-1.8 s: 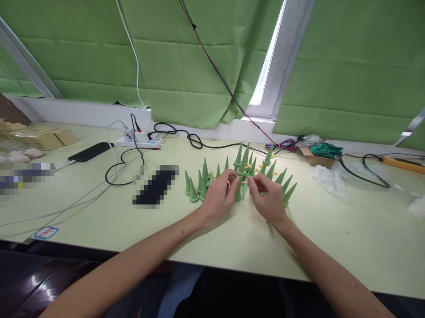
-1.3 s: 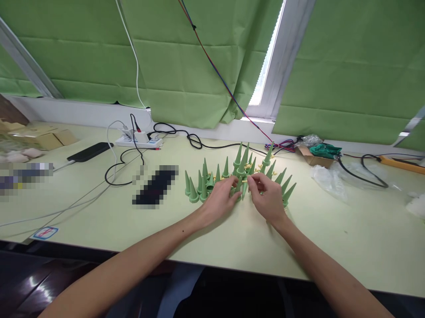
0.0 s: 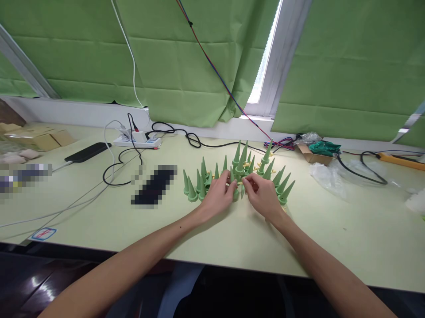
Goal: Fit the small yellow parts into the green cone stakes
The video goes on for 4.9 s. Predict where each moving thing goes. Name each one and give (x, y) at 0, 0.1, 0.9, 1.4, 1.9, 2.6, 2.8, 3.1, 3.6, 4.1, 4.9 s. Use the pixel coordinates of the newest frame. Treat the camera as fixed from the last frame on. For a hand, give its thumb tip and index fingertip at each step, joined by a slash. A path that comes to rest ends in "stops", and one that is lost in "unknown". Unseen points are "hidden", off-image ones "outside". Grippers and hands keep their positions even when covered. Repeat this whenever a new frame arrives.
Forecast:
green cone stake: (234, 185) (233, 184) (234, 184) (235, 183) (236, 182) (238, 181) (239, 181) (240, 182) (241, 180) (243, 187) (244, 183)
left hand: (237, 182)/(231, 187) (236, 179)/(230, 184) (238, 179)/(234, 182) (239, 181)/(236, 183) (240, 184)/(236, 187) (241, 185)/(236, 188) (242, 185)/(240, 188) (243, 186)/(244, 186) (238, 179)/(237, 176) (241, 177)/(237, 191) (247, 189)/(244, 187)
right hand: (243, 180)/(245, 188) (242, 182)/(244, 190) (240, 183)/(244, 191) (241, 182)/(247, 192) (243, 183)/(248, 195) (242, 183)/(250, 197) (243, 185)/(251, 197) (243, 186)/(253, 196) (249, 171)/(254, 188) (249, 171)/(254, 188) (248, 174)/(257, 191)

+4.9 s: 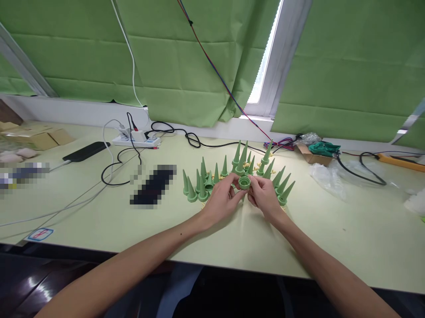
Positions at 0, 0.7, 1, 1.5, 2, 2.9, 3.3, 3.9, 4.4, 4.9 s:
left hand: (247, 190)/(244, 187) (237, 178)/(233, 184) (239, 175)/(237, 191) (245, 183)/(236, 192) (247, 190)/(234, 191) (241, 183)/(236, 178) (242, 176)/(237, 193) (249, 188)/(241, 187) (240, 189)/(243, 181) (236, 173)/(234, 188)

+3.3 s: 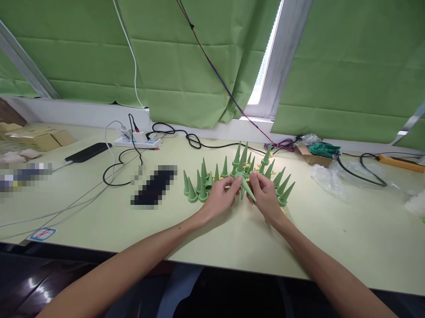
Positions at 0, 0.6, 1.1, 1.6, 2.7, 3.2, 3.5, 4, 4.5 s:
left hand: (242, 177)/(237, 194) (249, 189)/(241, 187) (240, 190)/(243, 182) (236, 174)/(234, 188) (248, 184)/(243, 193) (251, 191)/(241, 196) (248, 192)/(238, 197) (245, 192)/(242, 196) (242, 189)/(244, 185)
right hand: (252, 172)/(253, 189) (249, 173)/(257, 191) (248, 173)/(255, 191) (249, 174)/(252, 191) (245, 176)/(251, 194) (244, 180)/(254, 196) (244, 182)/(256, 195) (243, 177)/(255, 193) (246, 174)/(252, 192)

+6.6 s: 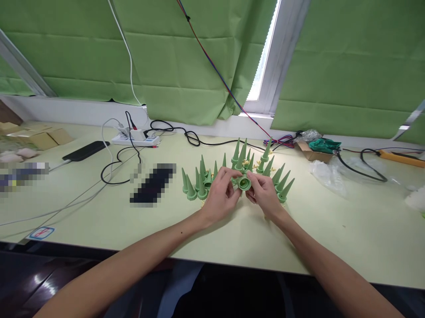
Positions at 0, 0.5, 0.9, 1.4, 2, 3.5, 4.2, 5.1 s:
left hand: (236, 189)/(242, 180) (238, 171)/(236, 185) (244, 177)/(235, 188) (249, 183)/(240, 190) (252, 188)/(236, 193) (241, 172)/(238, 189) (248, 185)/(240, 189) (237, 186)/(237, 179)

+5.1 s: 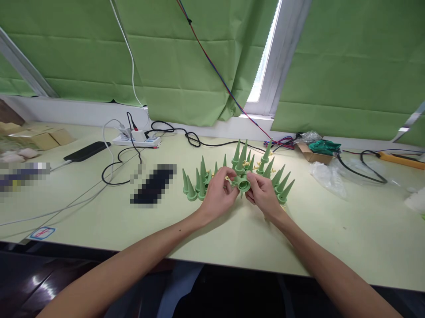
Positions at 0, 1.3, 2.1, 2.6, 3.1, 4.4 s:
left hand: (238, 187)/(237, 180) (247, 180)/(236, 191) (244, 190)/(236, 195) (243, 187)/(243, 181) (240, 173)/(239, 188) (234, 191)/(248, 183)
right hand: (248, 172)/(252, 189) (244, 175)/(248, 191) (243, 181)/(254, 195) (246, 172)/(253, 191) (250, 170)/(251, 188) (246, 174)/(251, 192)

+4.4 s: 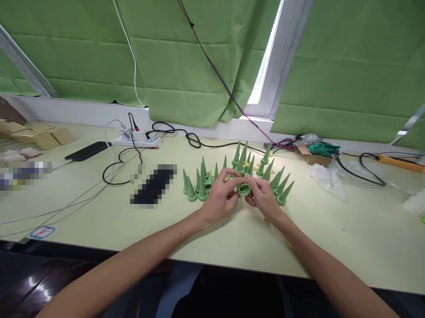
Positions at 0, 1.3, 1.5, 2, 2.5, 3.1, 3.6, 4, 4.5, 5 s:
left hand: (234, 192)/(247, 185) (245, 181)/(231, 191) (248, 184)/(237, 192) (250, 192)/(234, 195) (247, 194)/(244, 197) (240, 190)/(245, 182) (240, 189)/(234, 178) (238, 176)/(233, 188) (242, 178)/(236, 193) (243, 184)/(238, 191)

